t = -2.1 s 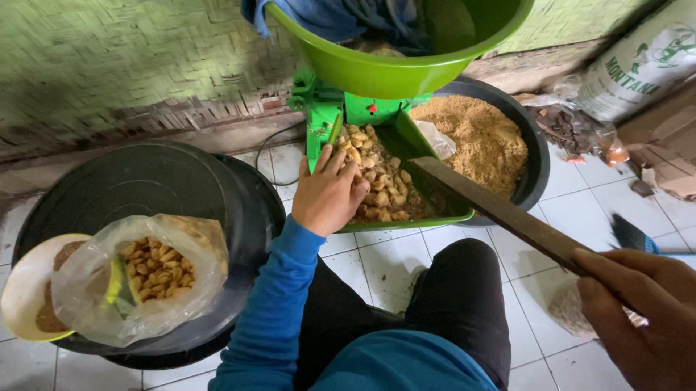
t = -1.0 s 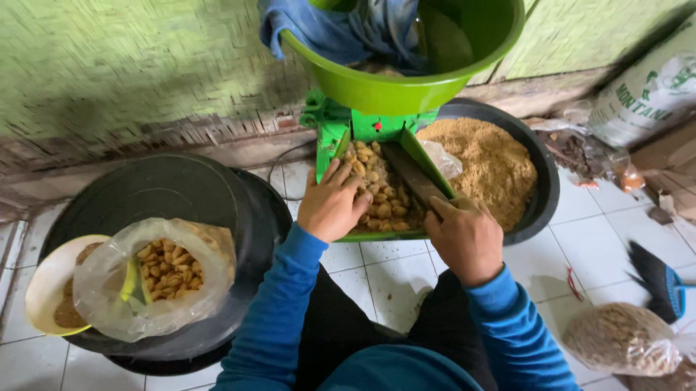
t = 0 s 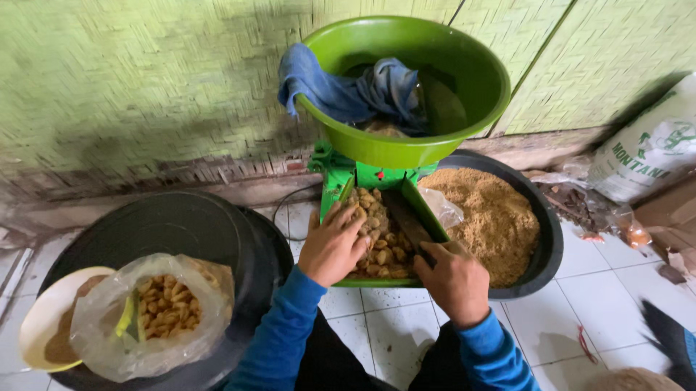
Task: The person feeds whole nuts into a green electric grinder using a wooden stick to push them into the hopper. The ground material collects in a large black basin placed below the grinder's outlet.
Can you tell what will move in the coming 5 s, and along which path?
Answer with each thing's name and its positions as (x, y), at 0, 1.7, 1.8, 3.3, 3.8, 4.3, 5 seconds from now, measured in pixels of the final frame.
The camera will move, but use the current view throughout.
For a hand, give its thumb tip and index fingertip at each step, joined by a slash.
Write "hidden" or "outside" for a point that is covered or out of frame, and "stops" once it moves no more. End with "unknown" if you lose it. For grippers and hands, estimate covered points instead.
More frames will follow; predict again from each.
flat wooden stick: (409, 223) (399, 238) (401, 239) (397, 237) (397, 237) (397, 237) (412, 232)
blue cloth: (353, 91) hidden (351, 92) (382, 103) stops
right hand: (418, 257)/(425, 244) (455, 282)/(455, 257) (455, 277)/(459, 251) (519, 109)/(544, 84) unknown

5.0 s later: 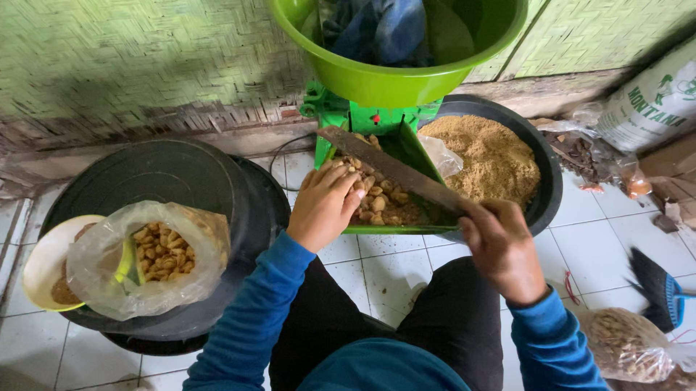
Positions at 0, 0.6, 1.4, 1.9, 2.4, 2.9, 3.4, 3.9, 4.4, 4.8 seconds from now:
flat wooden stick: (405, 176) (518, 261) (443, 208) (442, 208) (417, 182) (416, 176) (434, 189) (409, 169) (432, 184) (493, 230)
left hand: (360, 192)/(355, 176) (373, 199)/(372, 172) (367, 202)/(365, 176) stops
right hand: (463, 221)/(468, 202) (582, 301)/(586, 281) (471, 254)/(480, 239) (460, 251)/(470, 236) (427, 219)/(435, 206) (428, 212)/(436, 200) (451, 228)/(463, 214) (420, 204)/(427, 193) (452, 224)/(460, 210) (540, 282)/(556, 263)

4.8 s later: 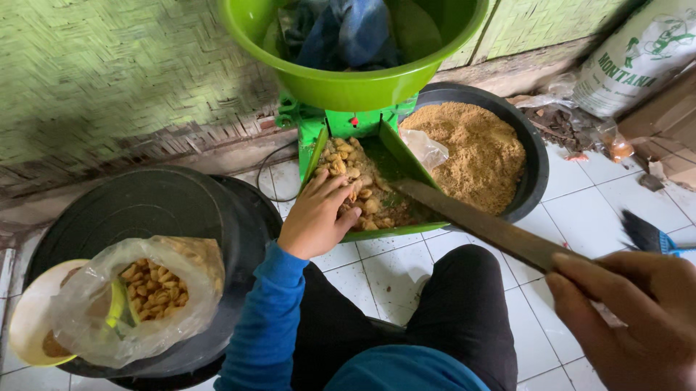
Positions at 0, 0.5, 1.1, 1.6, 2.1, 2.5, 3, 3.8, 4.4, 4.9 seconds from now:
flat wooden stick: (486, 227) (452, 217) (402, 181) (392, 171) (435, 187) (507, 218) (532, 182) (475, 198) (416, 185) (399, 174)
left hand: (357, 212)/(350, 184) (355, 214)/(349, 187) (355, 213)/(350, 186) (356, 214)/(350, 187) (356, 213)/(349, 188) (355, 213)/(352, 186) (380, 222)/(393, 214) (374, 206)/(369, 182) (357, 203)/(348, 183) (354, 201)/(346, 181)
right hand: (541, 276)/(554, 254) (483, 258)/(495, 240) (421, 223)/(427, 210) (407, 207)/(414, 193) (463, 218)/(470, 203) (584, 255)/(585, 233) (602, 168)/(604, 161) (516, 236)/(524, 217) (437, 234)/(442, 217) (414, 210)/(419, 196)

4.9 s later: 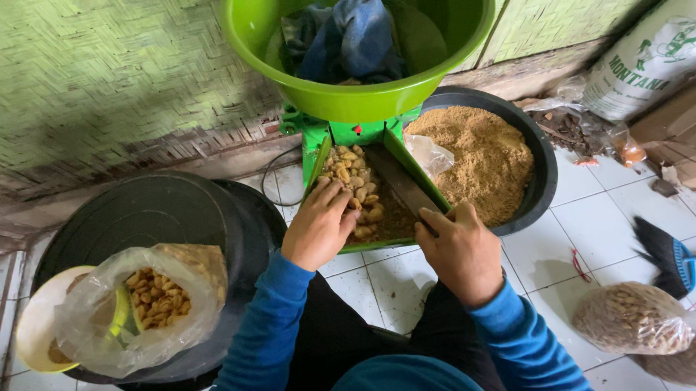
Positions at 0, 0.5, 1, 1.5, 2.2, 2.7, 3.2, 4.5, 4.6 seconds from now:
flat wooden stick: (402, 188) (402, 187) (450, 209) (479, 236) (452, 213) (410, 189) (396, 183) (510, 263) (495, 254)
pile of whole nuts: (353, 188) (353, 188) (353, 188) (362, 202) (365, 193) (365, 193) (365, 193) (367, 206) (367, 206)
left hand: (356, 214)/(348, 194) (356, 215)/(348, 195) (360, 212)/(349, 193) (372, 186)/(364, 186) (378, 235)/(362, 197) (367, 229)/(353, 201) (363, 228)/(349, 202) (367, 199)/(361, 196) (367, 202)/(360, 201)
right hand: (417, 226)/(423, 211) (418, 227)/(422, 210) (487, 255)/(495, 235) (519, 281)/(529, 257) (489, 262)/(496, 244) (430, 229)/(434, 214) (413, 220)/(418, 206) (572, 320)/(580, 293) (541, 308)/(551, 285)

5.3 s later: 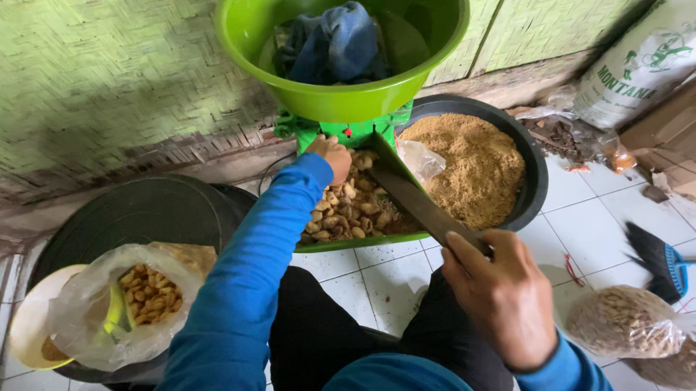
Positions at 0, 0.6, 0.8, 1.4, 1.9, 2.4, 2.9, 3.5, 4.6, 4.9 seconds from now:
flat wooden stick: (422, 207) (407, 190) (406, 193) (399, 183) (384, 178) (378, 180) (377, 193) (437, 234) (394, 184) (402, 198)
left hand: (337, 171)/(337, 168) (335, 171)/(336, 169) (334, 171)/(333, 171) (338, 199)/(338, 180) (341, 213)/(337, 196) (336, 216)/(333, 197) (324, 222)/(320, 200) (324, 221)/(323, 207) (333, 218)/(332, 205) (331, 219)/(331, 206)
right hand: (446, 255)/(454, 233) (424, 235)/(429, 215) (421, 234)/(426, 216) (414, 223)/(417, 206) (396, 213)/(400, 199) (392, 218)/(397, 202) (407, 222)/(413, 212) (469, 260)/(476, 246) (423, 218)/(432, 206) (426, 232)/(435, 216)

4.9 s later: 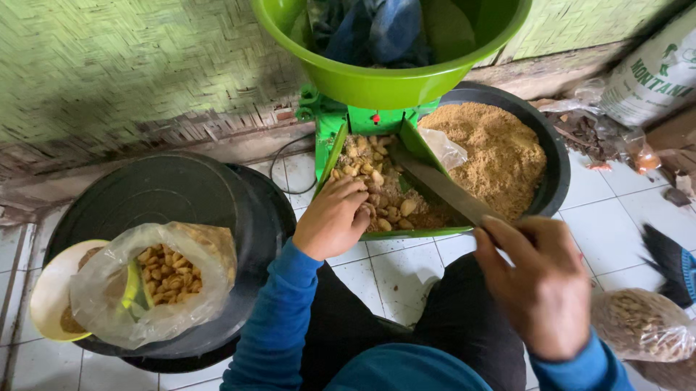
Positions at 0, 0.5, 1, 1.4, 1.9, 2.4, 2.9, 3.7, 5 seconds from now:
flat wooden stick: (454, 197) (442, 191) (436, 181) (423, 172) (427, 172) (462, 185) (481, 207) (419, 169) (527, 214)
right hand: (479, 235)/(492, 218) (466, 235)/(477, 218) (456, 227)/(464, 212) (435, 210)/(439, 197) (437, 210)/(441, 197) (479, 221)/(488, 206) (507, 249)/(518, 231) (431, 209)/(437, 194) (566, 219)/(576, 203)

